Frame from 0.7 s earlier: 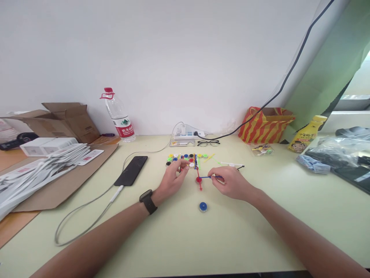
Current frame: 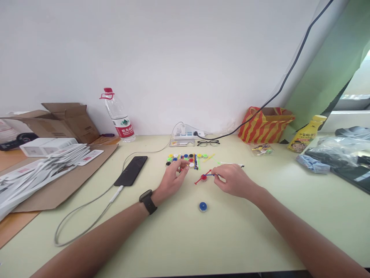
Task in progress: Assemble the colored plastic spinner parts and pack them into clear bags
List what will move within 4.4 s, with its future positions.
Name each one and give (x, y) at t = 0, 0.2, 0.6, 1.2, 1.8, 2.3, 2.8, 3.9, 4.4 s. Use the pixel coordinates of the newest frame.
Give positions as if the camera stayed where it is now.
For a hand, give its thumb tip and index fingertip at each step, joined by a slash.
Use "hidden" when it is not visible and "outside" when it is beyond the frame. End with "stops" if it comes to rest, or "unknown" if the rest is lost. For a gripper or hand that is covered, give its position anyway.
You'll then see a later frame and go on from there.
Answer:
blue spinner disc: (203, 207) (203, 207) (203, 207) (201, 199) (200, 180) (200, 180) (200, 180) (202, 185) (202, 185)
blue spinner stick: (212, 175) (218, 170) (209, 192) (209, 192) (201, 174) (200, 178) (201, 180) (201, 185) (201, 185)
red spinner: (203, 178) (212, 172) (216, 170) stops
left hand: (188, 167)/(190, 166) (188, 167)/(190, 166) (188, 167)/(190, 166) (188, 167)/(190, 166) (194, 172)/(198, 171) (196, 180)/(200, 180) (196, 184)/(203, 182) (199, 184)/(202, 174) (192, 171)/(195, 169)
right hand: (218, 177)/(218, 182) (225, 172)/(226, 176) (218, 184)/(213, 189) (214, 187)/(209, 193) (208, 174)/(204, 174) (203, 178)/(203, 177) (205, 181)/(205, 181) (208, 177)/(208, 178) (223, 154)/(222, 160)

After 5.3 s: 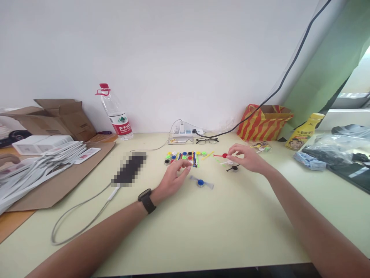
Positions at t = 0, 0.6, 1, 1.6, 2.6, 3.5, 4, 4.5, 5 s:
blue spinner disc: (200, 182) (200, 182) (200, 182) (200, 182) (200, 182) (216, 179) (244, 167) stops
blue spinner stick: (201, 182) (201, 182) (201, 182) (201, 182) (201, 182) (214, 177) (244, 166) stops
red spinner: (224, 155) (251, 161) stops
black spinner: (234, 168) (234, 168) (236, 169) hidden (249, 165) stops
white spinner: (230, 162) (230, 162) (231, 164) hidden (244, 161) stops
green spinner stick: (219, 163) (219, 163) (219, 163) (220, 162) (199, 174) (183, 166) hidden hidden hidden
green spinner disc: hidden hidden hidden hidden (203, 154) (203, 154) (203, 154) (207, 154) (211, 154)
left hand: (190, 167)/(192, 167) (190, 168)/(193, 167) (190, 168)/(192, 167) (189, 169)/(191, 168) (191, 172)/(190, 180) (185, 166)/(175, 178) (189, 169)/(194, 169) (186, 169)/(194, 168) (185, 168)/(193, 166)
right hand: (227, 157)/(230, 159) (246, 157)/(245, 155) (233, 168)/(233, 166) (225, 164)/(220, 161) (202, 177)/(201, 176) (214, 181)/(216, 187) (212, 169)/(207, 161) (201, 162)/(199, 152) (212, 156)/(207, 151)

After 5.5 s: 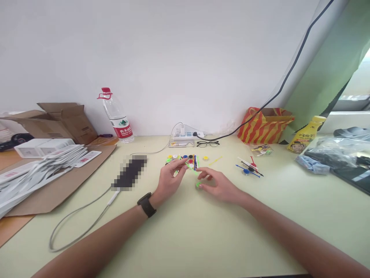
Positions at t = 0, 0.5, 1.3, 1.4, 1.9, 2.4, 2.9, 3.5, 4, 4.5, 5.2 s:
green spinner stick: (192, 170) (197, 172) (200, 184) (200, 184) (201, 186) stops
yellow spinner disc: (205, 158) (205, 158) (205, 158) (205, 158) (205, 158) (205, 158) (205, 158) (205, 158) (205, 158) (206, 158) (213, 164)
left hand: (187, 167)/(189, 160) (195, 174)/(196, 170) (195, 185)/(203, 185) (194, 186)/(203, 186) (195, 192)/(201, 190) (186, 171)/(193, 167) (186, 167)/(190, 169) stops
right hand: (200, 185)/(195, 171) (200, 179)/(201, 183) (207, 185)/(205, 185) (206, 185)/(205, 185) (206, 185)/(205, 186) (218, 159)/(216, 168) (221, 168)/(215, 164) (224, 161)/(219, 162) (222, 162)/(216, 161) (221, 163)/(214, 163) (231, 167)/(224, 170)

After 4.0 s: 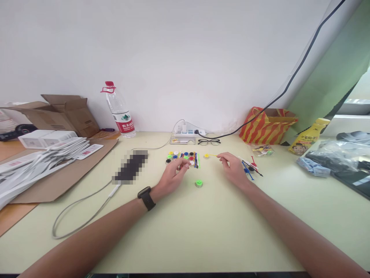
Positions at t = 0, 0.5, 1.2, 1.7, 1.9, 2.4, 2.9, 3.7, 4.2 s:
yellow spinner stick: (217, 158) (215, 157) (220, 161) (229, 169) (230, 179) (205, 202) (202, 173) (190, 164) (184, 168)
yellow spinner disc: (206, 156) (207, 155) (214, 162) (222, 172) (222, 184) (196, 210) (192, 219) stops
left hand: (188, 164)/(191, 167) (188, 165)/(191, 167) (188, 165)/(191, 167) (188, 166)/(191, 167) (188, 166)/(191, 167) (188, 166)/(191, 168) (185, 162)/(190, 165) (194, 164)/(192, 168) (183, 170)/(184, 173)
right hand: (224, 160)/(217, 159) (222, 162)/(215, 161) (232, 165)/(225, 168) (242, 168)/(239, 173) (244, 175)/(239, 182) (223, 195)/(215, 208) (212, 176)/(207, 175) (208, 174)/(209, 169) (215, 170)/(213, 171)

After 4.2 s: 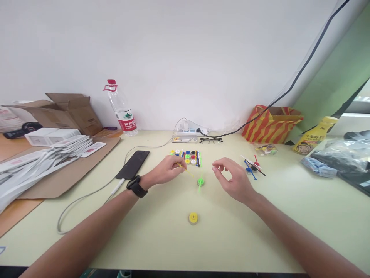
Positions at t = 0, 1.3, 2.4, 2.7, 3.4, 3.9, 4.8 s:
yellow spinner stick: (185, 167) (197, 169) (198, 183) (197, 184) (203, 181) stops
yellow spinner disc: (193, 218) (200, 193) (197, 187) (197, 187) (204, 183) stops
left hand: (185, 169)/(185, 172) (196, 168)/(195, 171) (197, 183)/(197, 182) (194, 184)/(197, 183) (202, 181)/(197, 186) (201, 181)/(198, 184) (195, 166)/(194, 171)
right hand: (217, 169)/(215, 170) (199, 200)/(195, 199) (201, 182)/(203, 180) (201, 185)/(201, 182) (206, 182)/(208, 180) (206, 182)/(206, 180) (209, 174)/(210, 169)

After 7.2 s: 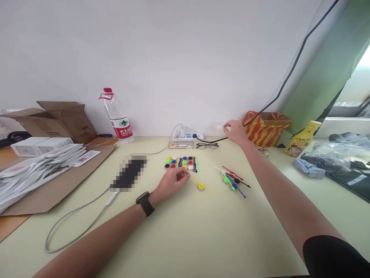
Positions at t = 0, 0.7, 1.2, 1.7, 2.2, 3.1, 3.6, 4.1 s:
clear plastic bag: (220, 130) (201, 155) (202, 165) (200, 154) (199, 156) (201, 138) stops
left hand: (190, 176)/(189, 180) (193, 146)/(191, 147) (189, 150)/(184, 154) (184, 143)/(184, 143) (182, 149)/(178, 150) (183, 148)/(180, 153) (182, 145)/(179, 150) (180, 148)/(177, 150)
right hand: (225, 130)/(224, 129) (210, 145)/(209, 143) (209, 142)/(208, 143) (213, 157)/(215, 157) (215, 157)/(218, 159) (220, 138)/(221, 141) (220, 147)/(214, 138) (221, 143)/(215, 134)

